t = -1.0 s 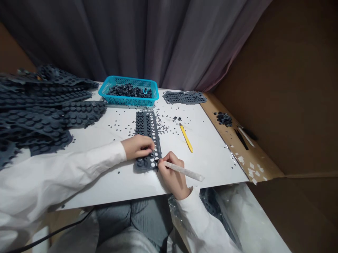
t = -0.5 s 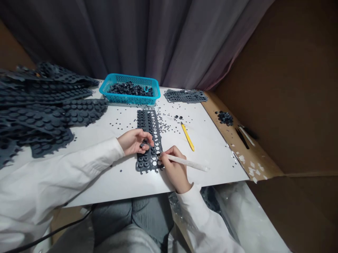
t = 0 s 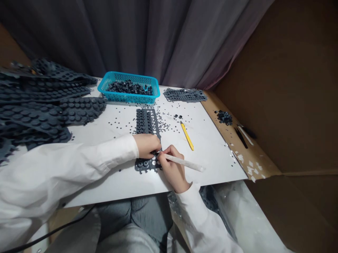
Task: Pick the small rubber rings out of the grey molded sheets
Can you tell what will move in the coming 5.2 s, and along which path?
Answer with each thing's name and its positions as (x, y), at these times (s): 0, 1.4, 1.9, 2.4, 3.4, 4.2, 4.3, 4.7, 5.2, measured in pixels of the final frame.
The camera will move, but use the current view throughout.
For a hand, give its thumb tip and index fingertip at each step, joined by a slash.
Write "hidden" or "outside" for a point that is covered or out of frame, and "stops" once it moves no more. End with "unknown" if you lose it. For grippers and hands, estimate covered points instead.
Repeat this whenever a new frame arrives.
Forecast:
white pen-shaped craft knife: (182, 162) (180, 154) (178, 155) (181, 157) (179, 157) (179, 159) (179, 159) (190, 147) (180, 143)
left hand: (153, 154)/(155, 154) (152, 147)/(154, 148) (152, 145)/(151, 147) (152, 149)/(153, 150) (153, 148)/(152, 149) (151, 140)/(152, 140) (152, 141)/(155, 139) (151, 142)/(155, 141) (151, 144)/(153, 144)
right hand: (162, 153)/(164, 158) (161, 148)/(163, 152) (161, 148)/(163, 153) (161, 148)/(163, 153) (161, 148)/(163, 153) (160, 149)/(162, 154) (160, 148)/(162, 153) (165, 141)/(167, 145) (161, 141)/(163, 143)

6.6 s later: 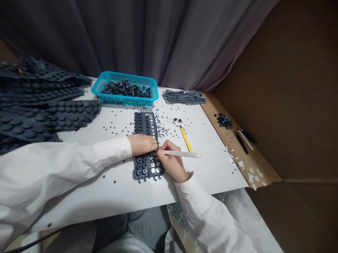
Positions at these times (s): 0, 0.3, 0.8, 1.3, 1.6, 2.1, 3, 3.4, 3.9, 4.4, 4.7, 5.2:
left hand: (153, 149)/(152, 152) (144, 130)/(143, 130) (145, 133)/(149, 135) (143, 133)/(148, 139) (145, 133)/(147, 140) (150, 133)/(152, 134) (148, 147)/(150, 147) (151, 144)/(149, 146) (150, 146)/(151, 146) (152, 145)/(150, 146) (152, 143)/(150, 143) (149, 143)/(147, 143)

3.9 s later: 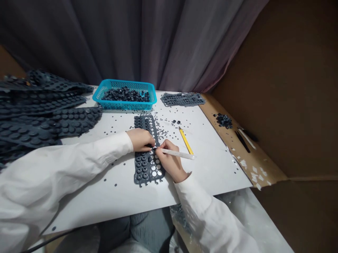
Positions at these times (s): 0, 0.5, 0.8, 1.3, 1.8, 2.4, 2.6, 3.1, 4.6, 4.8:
white pen-shaped craft knife: (175, 153) (175, 153) (175, 153) (175, 154) (175, 153) (176, 153) (176, 153) (176, 153) (174, 140) (174, 141)
right hand: (159, 149)/(160, 152) (159, 149)/(161, 152) (159, 149)/(161, 152) (159, 149)/(160, 152) (159, 149)/(160, 152) (159, 149)/(160, 152) (159, 149)/(160, 152) (159, 149)/(160, 152) (157, 141)/(161, 143) (157, 141)/(161, 144)

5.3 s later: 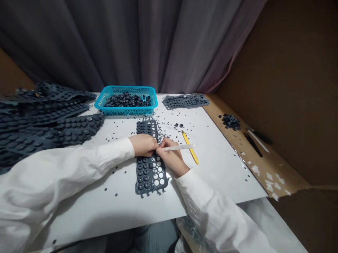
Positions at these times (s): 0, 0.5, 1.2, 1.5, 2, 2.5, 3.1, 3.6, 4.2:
white pen-shaped craft knife: (177, 148) (176, 148) (180, 147) (179, 146) (178, 146) (177, 146) (175, 146) (175, 145) (177, 140)
left hand: (152, 151)/(152, 151) (151, 145)/(150, 148) (146, 134)/(148, 138) (145, 133)/(148, 139) (146, 134)/(149, 141) (152, 137)/(151, 137) (152, 146)/(153, 147) (148, 132)/(146, 131) (149, 125)/(150, 132)
right hand: (159, 148)/(163, 150) (159, 149)/(162, 151) (160, 144)/(162, 147) (160, 144)/(162, 146) (160, 144)/(162, 147) (160, 144)/(162, 146) (159, 145)/(161, 147) (159, 145)/(161, 147) (160, 138)/(162, 141)

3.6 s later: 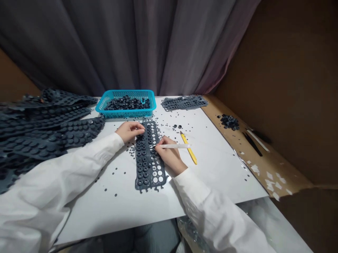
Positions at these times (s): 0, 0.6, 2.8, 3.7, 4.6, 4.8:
white pen-shaped craft knife: (173, 146) (176, 141) (256, 109) (173, 131) (171, 133) (170, 133)
left hand: (147, 133)/(145, 133) (147, 126)/(148, 133) (150, 140)/(151, 139) (150, 144)/(154, 142) stops
right hand: (158, 146)/(160, 148) (159, 139)/(161, 142) (251, 96)/(239, 100) (162, 130)/(163, 138) (159, 132)/(161, 140) (159, 132)/(162, 140)

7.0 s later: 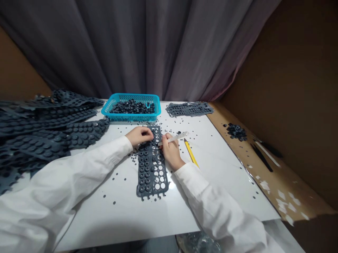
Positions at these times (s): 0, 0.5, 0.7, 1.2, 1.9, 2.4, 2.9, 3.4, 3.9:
white pen-shaped craft knife: (174, 138) (171, 137) (171, 137) (178, 135) (182, 147) (174, 154) (241, 127) (256, 118) (182, 135)
left hand: (153, 137)/(153, 139) (155, 144)/(154, 146) (154, 141)/(153, 142) (150, 127)/(148, 129) (153, 126)/(156, 136) (158, 132)/(160, 142) (136, 106)/(132, 97) (159, 133)/(160, 135) (152, 141)/(156, 138)
right hand: (164, 135)/(164, 144) (163, 136)/(163, 143) (162, 136)/(163, 143) (166, 131)/(165, 139) (169, 129)/(164, 131) (156, 140)/(168, 140) (240, 120)/(248, 120) (252, 106)/(249, 111) (166, 127)/(165, 134)

